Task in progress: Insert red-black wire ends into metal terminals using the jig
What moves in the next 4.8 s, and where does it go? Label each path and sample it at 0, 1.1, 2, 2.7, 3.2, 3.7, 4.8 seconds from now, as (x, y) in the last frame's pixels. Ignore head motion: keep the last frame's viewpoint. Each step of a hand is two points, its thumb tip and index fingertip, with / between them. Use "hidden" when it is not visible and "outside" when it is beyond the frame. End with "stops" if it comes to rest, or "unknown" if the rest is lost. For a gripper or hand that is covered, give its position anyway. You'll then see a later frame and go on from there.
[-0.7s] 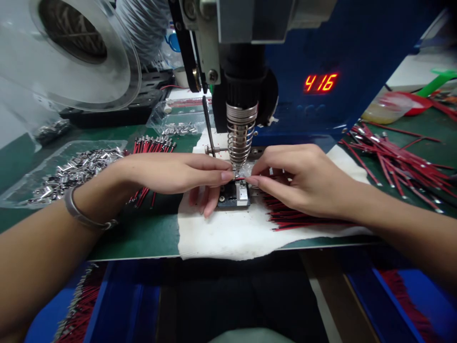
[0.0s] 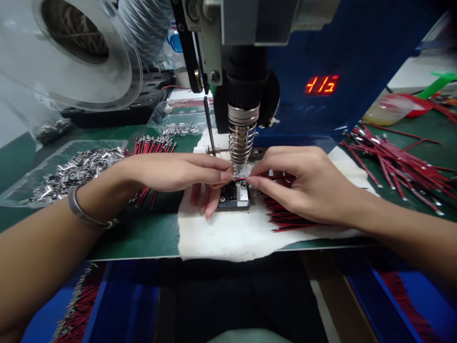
red-black wire with metal terminal: (244, 179) (244, 179) (244, 178) (245, 179) (271, 177) (274, 177) (263, 178)
left hand: (236, 184)/(231, 195) (240, 183)/(238, 197) (240, 184)/(232, 203) (236, 183)/(228, 200) (236, 184)/(227, 200) (238, 186)/(223, 202) (246, 193)/(197, 213)

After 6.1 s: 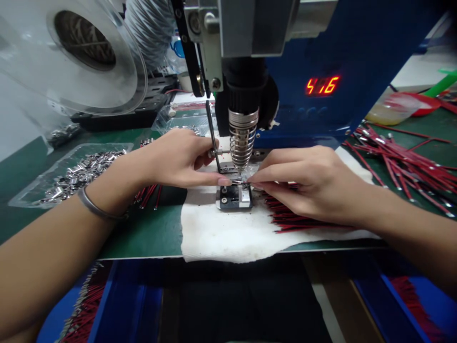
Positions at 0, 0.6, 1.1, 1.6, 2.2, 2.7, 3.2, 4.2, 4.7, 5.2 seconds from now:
left hand: (236, 182)/(202, 168) (232, 184)/(201, 168) (231, 183)/(200, 167) (235, 183)/(200, 168) (235, 179)/(202, 168) (235, 182)/(200, 167) (235, 181)/(203, 168) (234, 168)/(202, 165) (233, 168)/(200, 163) unknown
right hand: (263, 181)/(249, 189) (262, 181)/(249, 186) (262, 180)/(250, 184) (261, 181)/(251, 186) (259, 185)/(248, 187) (261, 184)/(252, 188) (260, 185)/(249, 187) (258, 193)/(254, 193) (259, 190)/(247, 181) (265, 198)/(251, 192)

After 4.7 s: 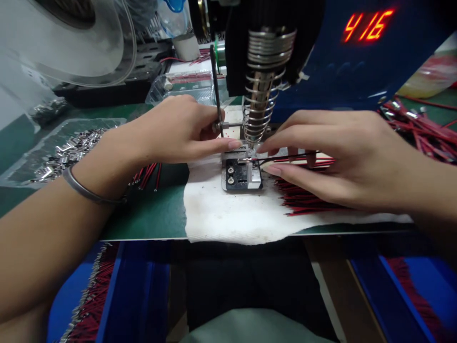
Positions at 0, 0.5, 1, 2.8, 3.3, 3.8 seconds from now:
red-black wire with metal terminal: (282, 158) (283, 169) (286, 174) (284, 218) stops
right hand: (271, 167)/(257, 158) (278, 177)/(261, 171) (280, 179)/(266, 171) unknown

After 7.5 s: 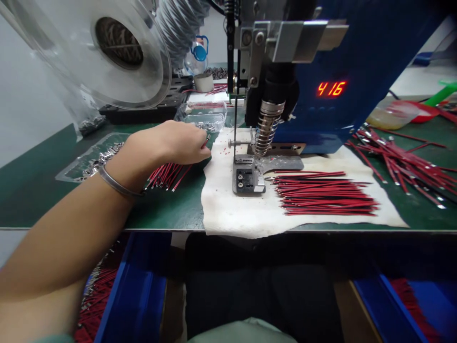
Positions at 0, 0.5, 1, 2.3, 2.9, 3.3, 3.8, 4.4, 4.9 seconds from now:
red-black wire with metal terminal: hidden hidden (309, 216) (294, 206) (292, 187) (278, 187) (275, 189) stops
red-black wire with metal terminal: hidden (186, 185) (188, 202) hidden hidden hidden hidden hidden hidden
left hand: (206, 152)/(195, 154) (212, 172)/(205, 178) (221, 196)/(211, 194) (166, 124)/(153, 132) (146, 144)/(132, 147) (201, 144)/(182, 148) (141, 119)/(130, 125) (212, 160)/(201, 166) (221, 166)/(206, 171)

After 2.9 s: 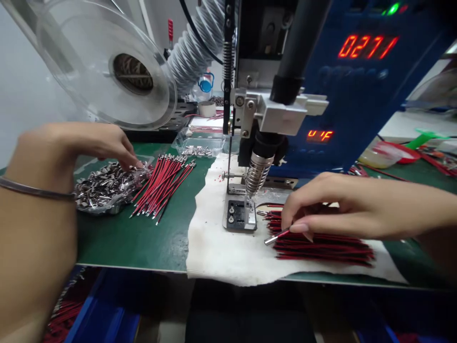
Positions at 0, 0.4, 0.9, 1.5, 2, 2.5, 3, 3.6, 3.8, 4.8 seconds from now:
red-black wire with metal terminal: (284, 232) (271, 228) (268, 230) (267, 229) (268, 231) (268, 236) (264, 234) (263, 236) (263, 237) (261, 241)
small metal terminal: hidden (143, 169) hidden hidden hidden hidden hidden (207, 221) hidden hidden
left hand: (142, 166)/(127, 167) (196, 174)/(177, 174) (142, 143)/(129, 147) (205, 190)/(194, 195) (214, 195)/(198, 201) (207, 200)/(191, 188) (216, 209)/(202, 203) (207, 214)/(208, 223) unknown
right hand: (291, 231)/(288, 241) (274, 227)/(271, 234) (279, 224)/(276, 233) (278, 224)/(273, 232) (279, 231)/(273, 235) (278, 231)/(272, 237) (275, 231)/(270, 234) (273, 231)/(269, 235) (273, 232)/(268, 236) (269, 236)/(266, 243)

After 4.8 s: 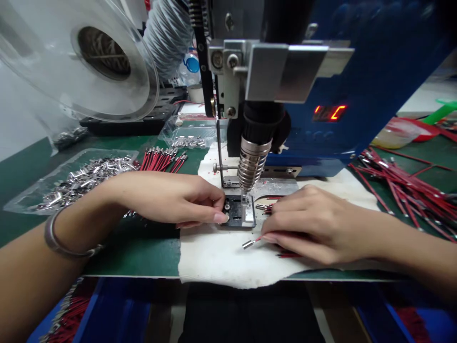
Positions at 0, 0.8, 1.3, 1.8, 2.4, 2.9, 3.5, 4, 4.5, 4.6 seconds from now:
red-black wire with metal terminal: (259, 239) (261, 237) (261, 235) (262, 234) (262, 232) (263, 233) (263, 218) (264, 207) stops
left hand: (229, 221)/(199, 224) (227, 217)/(198, 223) (236, 226)/(180, 235) (233, 223)/(201, 224) (235, 230)/(195, 226) (239, 223)/(213, 227) (245, 193)/(201, 215) (246, 198)/(228, 207) unknown
right hand: (268, 235)/(265, 239) (272, 237)/(267, 239) (271, 232)/(267, 237) (272, 230)/(270, 236) (272, 227)/(272, 232) (273, 230)/(273, 236) (273, 215)/(273, 222) (274, 206)/(277, 216) (273, 202)/(277, 214) (273, 202)/(277, 214)

